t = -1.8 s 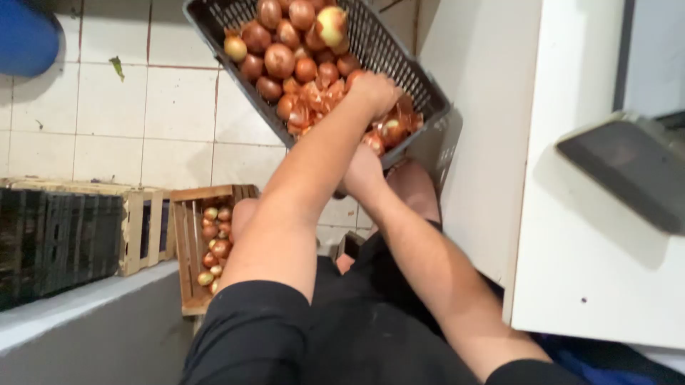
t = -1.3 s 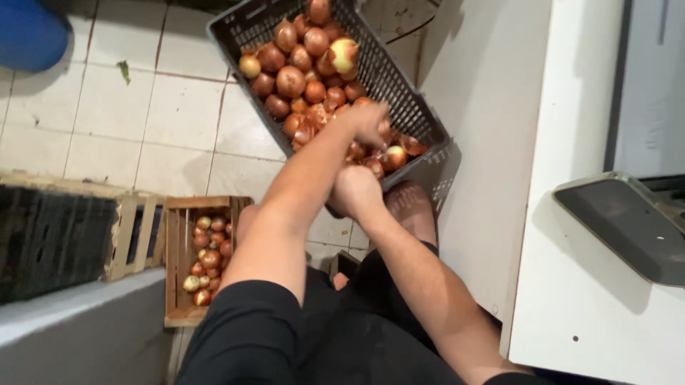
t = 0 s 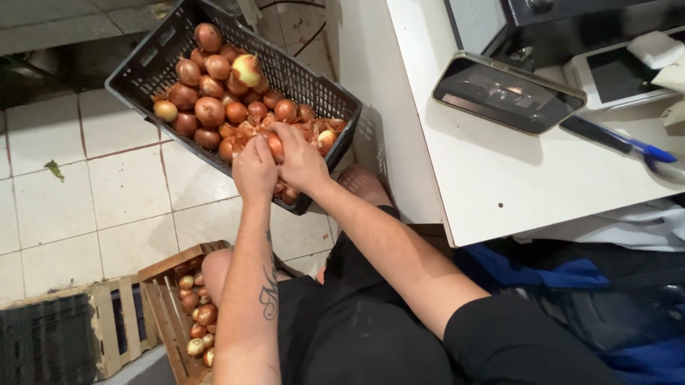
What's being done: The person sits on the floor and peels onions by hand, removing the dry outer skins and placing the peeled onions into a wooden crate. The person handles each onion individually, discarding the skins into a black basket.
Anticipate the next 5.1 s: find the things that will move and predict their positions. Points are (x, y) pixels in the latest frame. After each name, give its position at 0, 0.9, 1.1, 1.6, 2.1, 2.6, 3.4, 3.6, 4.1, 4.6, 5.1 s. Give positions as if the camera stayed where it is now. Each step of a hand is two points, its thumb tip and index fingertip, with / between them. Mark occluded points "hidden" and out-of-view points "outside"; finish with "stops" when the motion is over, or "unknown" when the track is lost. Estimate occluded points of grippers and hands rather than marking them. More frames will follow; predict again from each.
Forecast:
reddish-brown onion: (272, 148) (275, 147) (279, 143) (276, 143) (281, 135) (275, 142) (289, 137) (281, 140) (277, 137) (273, 136) (277, 142)
left hand: (261, 137)/(267, 148) (250, 134)/(263, 139) (252, 131)/(259, 131) (266, 137)/(267, 133) (269, 139)/(265, 124) (286, 151)/(266, 139) (281, 148)/(262, 137) (277, 147)/(264, 135) (277, 147)/(263, 128) (273, 148)/(256, 118) (267, 153)/(266, 127)
right hand: (271, 166)/(270, 129) (260, 150)/(272, 132) (263, 156)/(273, 128) (265, 164)/(270, 129) (292, 120)/(283, 124) (296, 120)/(286, 132) (297, 119)/(282, 119) (289, 123)/(274, 120) (293, 136)/(275, 115) (279, 151)/(272, 117) (275, 160)/(273, 119)

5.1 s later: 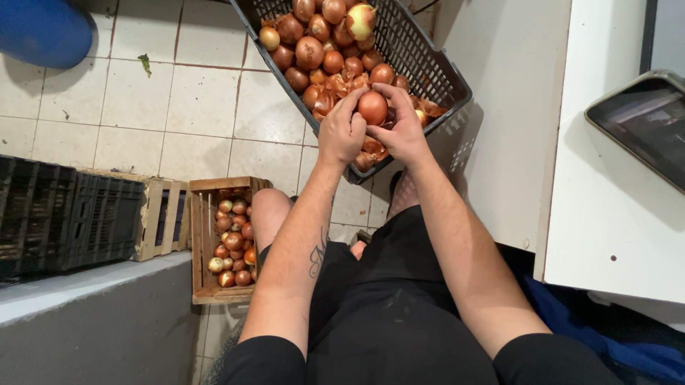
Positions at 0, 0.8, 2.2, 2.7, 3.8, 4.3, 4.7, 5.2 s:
reddish-brown onion: (371, 108) (375, 105) (362, 118) (379, 104) (368, 105) (369, 108) (369, 109) (361, 98)
left hand: (358, 116)/(367, 89) (361, 105)/(361, 102) (372, 115)/(370, 103) (375, 125)/(369, 82) (379, 124)/(363, 83) (380, 125)/(365, 87) (376, 127)/(366, 90) (373, 107)/(350, 80)
right hand: (363, 126)/(377, 84) (359, 125)/(375, 83) (379, 102)/(373, 94) (366, 108)/(384, 83) (381, 104)/(378, 84) (380, 108)/(378, 93) (385, 105)/(378, 95) (389, 103)/(381, 91)

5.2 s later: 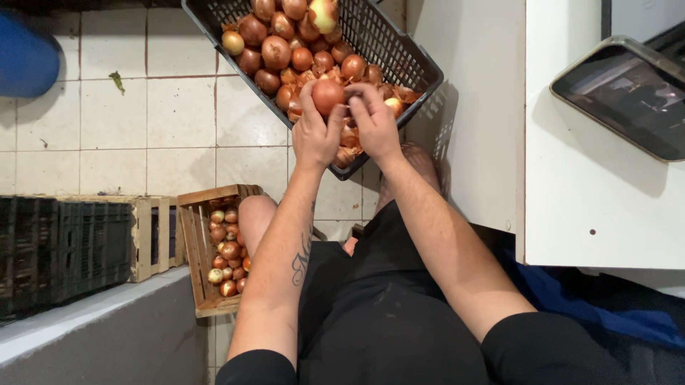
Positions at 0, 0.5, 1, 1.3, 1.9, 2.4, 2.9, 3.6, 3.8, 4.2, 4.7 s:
reddish-brown onion: (327, 97) (352, 101) (347, 103) (350, 100) (349, 103) (358, 102) (359, 104) (358, 103) (360, 105) (355, 105) (351, 116)
left hand: (341, 105)/(313, 80) (339, 109)/(339, 95) (328, 106)/(331, 105) (335, 106)/(333, 94) (328, 102)/(332, 97) (343, 101)/(344, 95) (347, 101)/(346, 98) (341, 107)/(344, 101) (348, 102)/(347, 96) (348, 106)/(356, 89) (328, 94)/(336, 89)
right hand: (356, 99)/(346, 88) (350, 122)/(348, 79) (348, 124)/(349, 88) (345, 120)/(350, 75) (344, 118)/(359, 84) (357, 111)/(357, 83) (358, 108)/(351, 83) (360, 114)/(352, 82) (356, 112)/(355, 83) (347, 112)/(345, 85) (338, 124)/(337, 95)

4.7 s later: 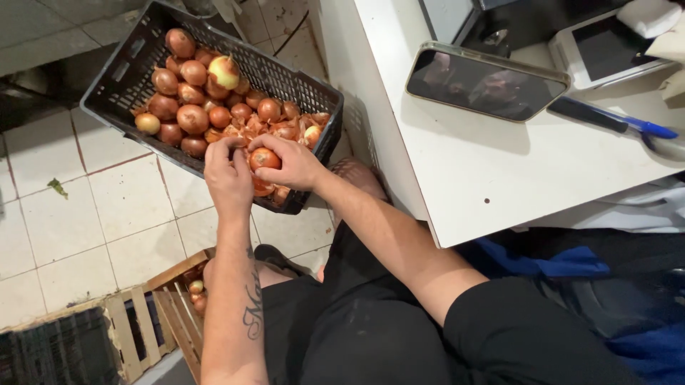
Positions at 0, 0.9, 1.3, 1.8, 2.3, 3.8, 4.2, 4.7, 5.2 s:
reddish-brown onion: (264, 161) (250, 159) (260, 152) (272, 152) (269, 152) (265, 150) (269, 152) (205, 236) (226, 334)
left hand: (237, 149)/(242, 143) (258, 152)/(257, 146) (230, 149)/(242, 159) (252, 153)/(259, 157) (260, 156)/(257, 155) (272, 166)/(249, 148) (285, 167)/(254, 144) (215, 243)/(190, 224) (206, 331)/(216, 326)
right hand: (254, 173)/(246, 147) (255, 143)/(249, 139) (249, 160)/(251, 138) (258, 164)/(257, 143) (259, 130)/(252, 128) (256, 164)/(246, 137) (259, 125)/(253, 128) (252, 167)/(249, 162) (249, 178)/(255, 175)

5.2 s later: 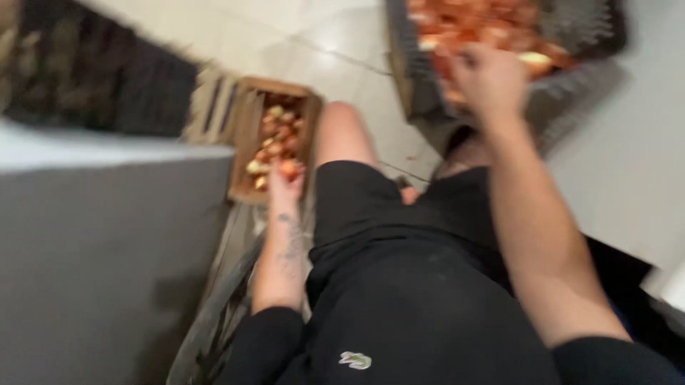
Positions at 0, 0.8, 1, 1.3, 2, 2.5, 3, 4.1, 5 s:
large brown onion: outside outside outside outside outside (504, 31) (506, 43) (523, 32) (507, 38)
left hand: (277, 154)/(285, 157) (350, 46)/(342, 25) outside outside outside outside/(489, 13) (515, 76)/(514, 11) (479, 54)/(477, 51) (514, 73)/(500, 18)
right hand: (455, 55)/(459, 56) (458, 60)/(461, 57) (463, 64)/(467, 60) (457, 67)/(461, 65) (458, 58)/(475, 32) (470, 44)/(509, 0) (539, 18)/(518, 14) (485, 43)/(534, 1) (544, 19)/(519, 12)

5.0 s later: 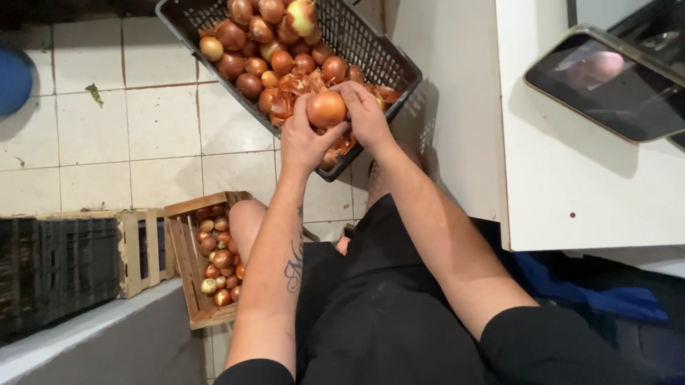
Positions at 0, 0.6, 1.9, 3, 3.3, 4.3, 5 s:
large brown onion: (325, 109) (323, 100) (329, 101) (326, 107) (326, 107) (330, 102) (333, 95)
left hand: (349, 127)/(317, 96) (321, 114)/(307, 80) (301, 110)/(306, 113) (308, 112)/(313, 102) (307, 111)/(310, 109) (325, 121)/(316, 85) (316, 116)/(317, 116)
right hand: (345, 85)/(328, 87) (330, 99)/(333, 69) (326, 109)/(335, 86) (328, 126)/(323, 87) (329, 127)/(323, 86) (324, 115)/(333, 76) (322, 94)/(333, 80)

